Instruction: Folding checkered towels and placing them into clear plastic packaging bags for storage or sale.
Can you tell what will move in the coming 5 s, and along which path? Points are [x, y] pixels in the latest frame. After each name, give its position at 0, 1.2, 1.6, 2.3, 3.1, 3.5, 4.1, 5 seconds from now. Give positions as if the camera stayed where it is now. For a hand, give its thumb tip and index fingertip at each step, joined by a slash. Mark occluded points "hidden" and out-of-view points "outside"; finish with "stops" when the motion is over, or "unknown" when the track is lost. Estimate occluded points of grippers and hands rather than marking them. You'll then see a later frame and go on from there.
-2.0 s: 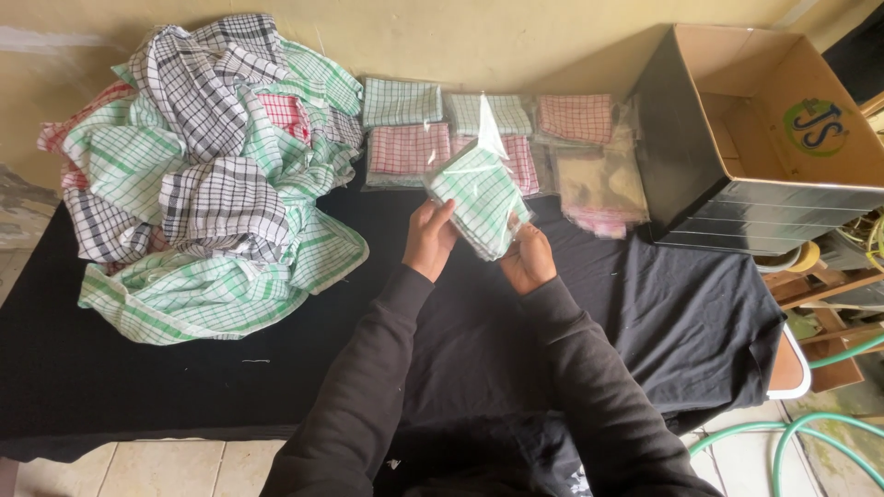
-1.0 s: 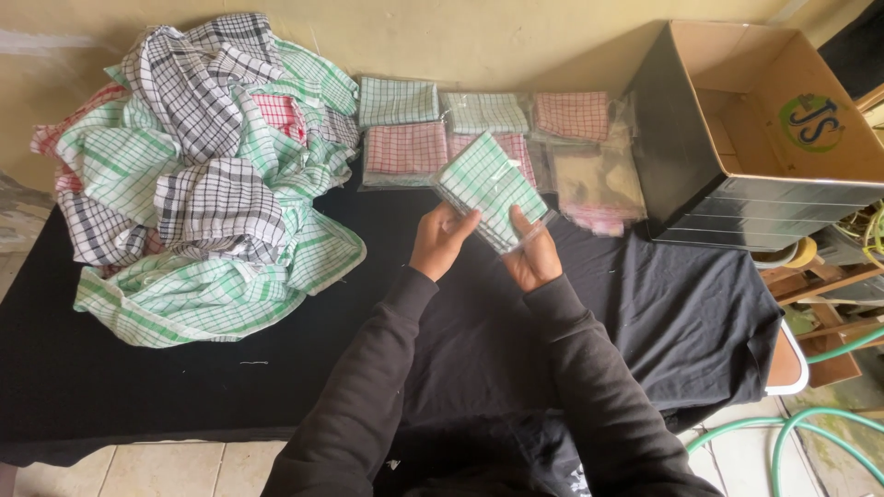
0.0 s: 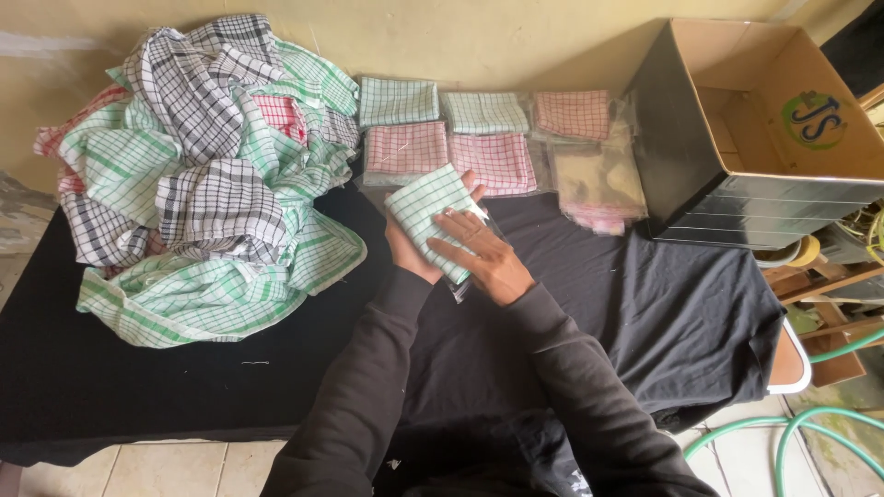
green checkered towel in clear bag: [437, 218] [441, 205] [469, 196] [456, 194] [464, 223] [447, 170] [504, 218] [469, 234]
left hand: [389, 189]/[449, 166] [440, 186]/[472, 176] [437, 182]/[434, 177] [426, 180]/[435, 169] [443, 238]/[459, 221] [432, 194]/[430, 182] [480, 215]/[455, 181] [449, 197]/[452, 182]
right hand: [453, 252]/[427, 242] [462, 230]/[456, 201] [466, 218]/[462, 211] [489, 206]/[481, 208] [494, 223]/[499, 225] [547, 203]/[540, 196] [515, 207]/[513, 197] [491, 221]/[498, 218]

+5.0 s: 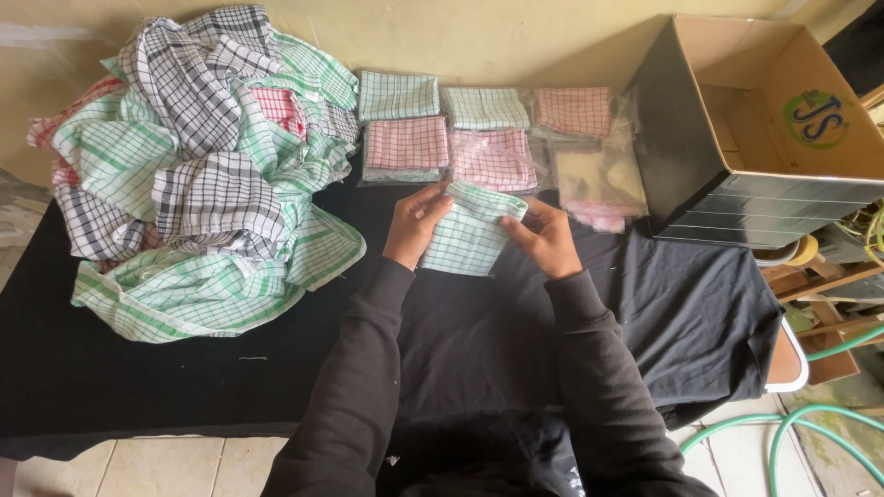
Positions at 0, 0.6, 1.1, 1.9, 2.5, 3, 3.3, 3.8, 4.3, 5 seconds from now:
green checkered towel in clear bag: [471, 229] [521, 112] [494, 140] stops
black and white checkered towel: [218, 202] [218, 202] [218, 202] [218, 202] [218, 202] [238, 192] [292, 190] [365, 231] [414, 215] [401, 221]
left hand: [450, 192]/[454, 177] [417, 191]/[431, 193] [426, 195]/[437, 197] [418, 208]/[418, 212] [237, 232]/[254, 187] [222, 161]/[221, 171] [299, 109]/[295, 108] [508, 201]/[501, 186] [376, 156]/[384, 150] [327, 282]/[277, 205]
right hand: [493, 216]/[499, 214] [556, 121]/[555, 122] [524, 154]/[532, 171] [532, 215]/[528, 210] [529, 215]/[524, 211] [530, 213]/[523, 213] [527, 217]/[519, 211] [454, 244]/[456, 204] [495, 212]/[488, 217] [508, 208]/[503, 214]

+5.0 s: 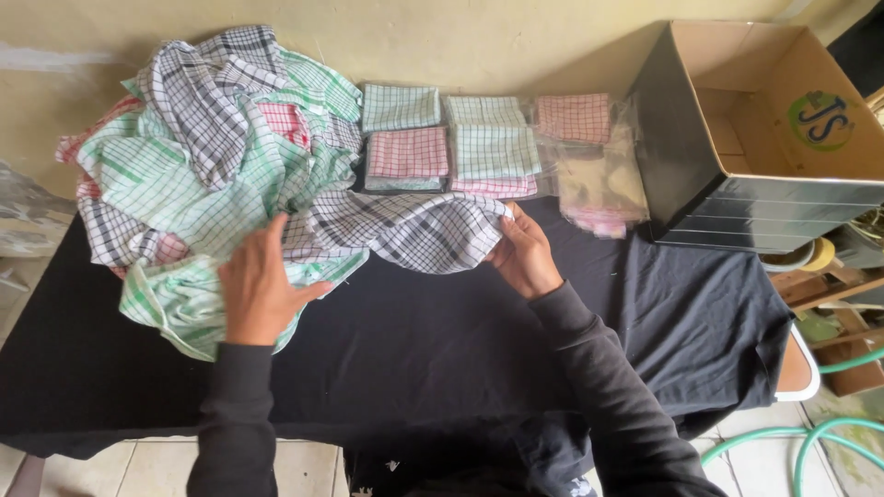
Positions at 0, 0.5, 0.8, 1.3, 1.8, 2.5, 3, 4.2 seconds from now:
black and white checkered towel: [398, 229] [494, 223] [505, 227] [508, 234] [496, 241] [475, 233] [468, 216] [525, 255]
loose green checkered towel: [207, 298] [198, 304] [208, 299] [206, 294] [186, 306] stops
left hand: [326, 289]/[278, 215] [245, 249]/[239, 217] [361, 273]/[369, 249] [286, 259]/[284, 244] [523, 230]/[515, 211] [424, 193]/[436, 193] [399, 158]/[411, 165] [354, 226]/[350, 250]
right hand: [503, 216]/[498, 221] [601, 191]/[575, 177] [600, 192]/[576, 182] [602, 189]/[578, 186] [508, 220]/[506, 228] [501, 251]/[497, 229] [544, 221]/[549, 221] [726, 184]/[728, 166]

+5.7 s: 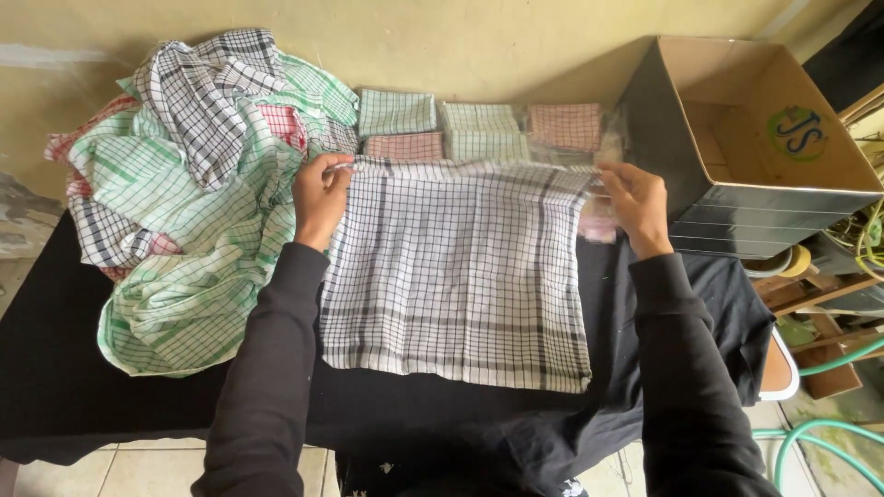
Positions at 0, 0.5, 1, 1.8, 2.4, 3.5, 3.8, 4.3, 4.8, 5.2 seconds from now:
black and white checkered towel: [459, 269] [456, 291] [458, 293] [465, 317] [462, 319] [471, 324] [474, 325] [465, 324] [467, 322] [466, 305]
black tablecloth: [424, 391] [424, 391] [424, 391] [424, 391] [426, 424] [437, 428] [441, 428] [425, 411] stops
left hand: [345, 169]/[353, 161] [331, 272]/[337, 264] [362, 282]/[323, 253] [340, 342]/[326, 318] [335, 334]/[330, 319] [338, 343]/[333, 321] [340, 348]/[333, 323] [335, 280]/[336, 263] [373, 255]/[361, 237] [349, 218]/[345, 221]
right hand: [604, 175]/[598, 166] [597, 288]/[581, 289] [566, 294]/[580, 295] [596, 353]/[611, 320] [752, 360]/[766, 360] [855, 396]/[851, 401] [774, 382]/[779, 386] [837, 368]/[827, 366] [547, 258]/[551, 228] [556, 245]/[560, 233]

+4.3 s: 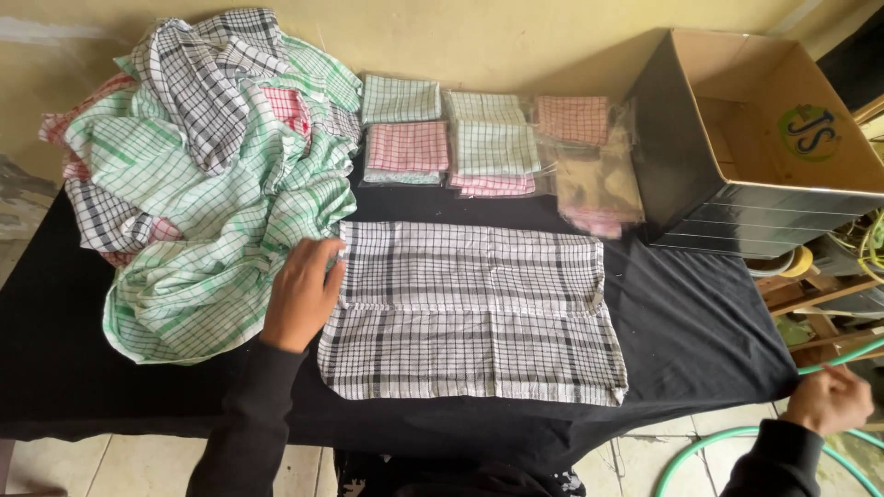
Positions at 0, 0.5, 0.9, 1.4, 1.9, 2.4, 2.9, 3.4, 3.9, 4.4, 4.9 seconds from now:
black and white checkered towel: [472, 312] [474, 309] [472, 293] [468, 281] [469, 281] [473, 296] stops
left hand: [342, 264]/[343, 247] [378, 240]/[366, 222] [356, 202]/[351, 204] [355, 217]/[340, 196] [350, 293]/[331, 241] [330, 302]/[320, 278] [353, 215]/[348, 195] [351, 207]/[347, 187] [355, 220]/[351, 194] [351, 260]/[347, 211] [348, 255]/[343, 222]
right hand: [837, 364]/[828, 362] [555, 248]/[560, 218] [564, 235]/[568, 222] [583, 230]/[595, 216] [602, 317]/[621, 272] [611, 307]/[618, 292] [592, 244]/[603, 222] [592, 265]/[609, 225] [591, 274]/[609, 240] [600, 292]/[573, 281] [605, 296]/[600, 286]

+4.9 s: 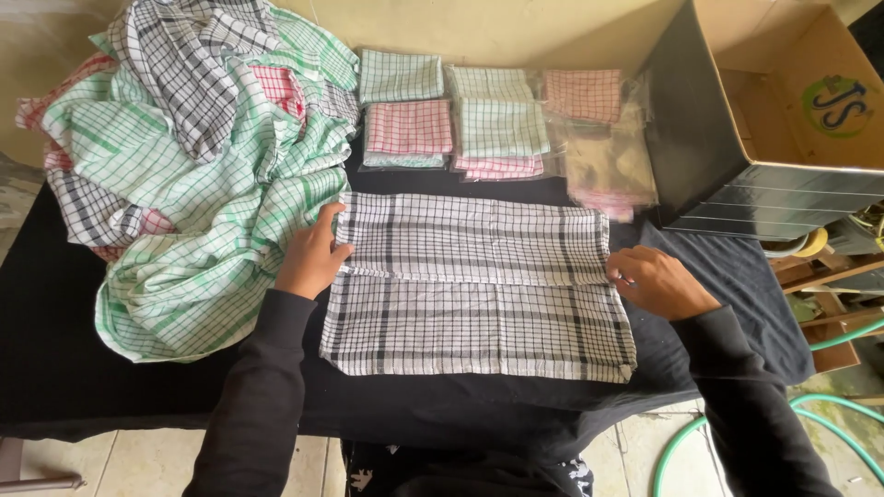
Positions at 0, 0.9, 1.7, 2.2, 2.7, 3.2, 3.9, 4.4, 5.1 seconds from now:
black and white checkered towel: [477, 283] [476, 285] [476, 285] [476, 285] [479, 253] [473, 247] [479, 246] stops
left hand: [348, 246]/[341, 211] [454, 231]/[445, 205] [381, 236]/[381, 206] [333, 372]/[343, 357] [342, 241]/[342, 238] [365, 226]/[359, 222] [367, 228]/[363, 222] [361, 199]/[354, 202] [353, 210]/[353, 208]
right hand: [615, 283]/[610, 273] [517, 250]/[522, 213] [582, 254]/[588, 221] [625, 383]/[610, 367] [632, 262]/[633, 253] [587, 249]/[594, 234] [595, 239]/[597, 228] [592, 222]/[596, 211] [590, 219]/[595, 212]

